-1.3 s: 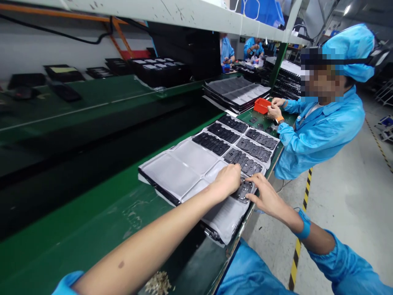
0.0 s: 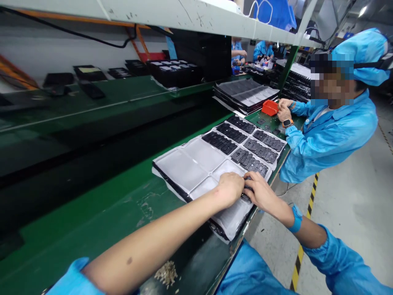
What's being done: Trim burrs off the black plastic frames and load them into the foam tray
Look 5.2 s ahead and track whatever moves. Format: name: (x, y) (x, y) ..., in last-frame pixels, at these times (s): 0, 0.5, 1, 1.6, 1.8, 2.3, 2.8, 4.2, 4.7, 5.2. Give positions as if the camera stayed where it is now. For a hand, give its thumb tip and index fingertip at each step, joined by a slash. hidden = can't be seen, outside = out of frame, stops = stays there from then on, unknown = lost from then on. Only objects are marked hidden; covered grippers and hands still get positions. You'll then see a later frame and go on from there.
stack of black plastic frames: hidden hidden outside outside outside (215, 182) (236, 173) (231, 175) stops
right hand: (242, 189)/(238, 189) (242, 188)/(237, 185) (175, 265)/(164, 264) outside outside (216, 184)/(219, 192) (235, 177)/(239, 185) (237, 177)/(240, 170) (246, 190)/(246, 176) (242, 178)/(238, 172)

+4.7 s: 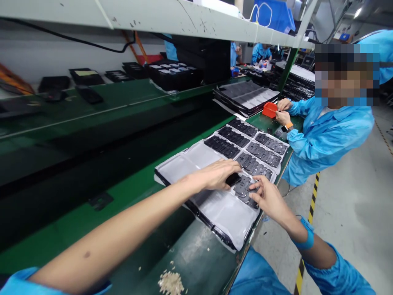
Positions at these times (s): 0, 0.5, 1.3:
right hand: (252, 196)/(251, 181) (247, 183)/(243, 177) (251, 186)/(240, 179)

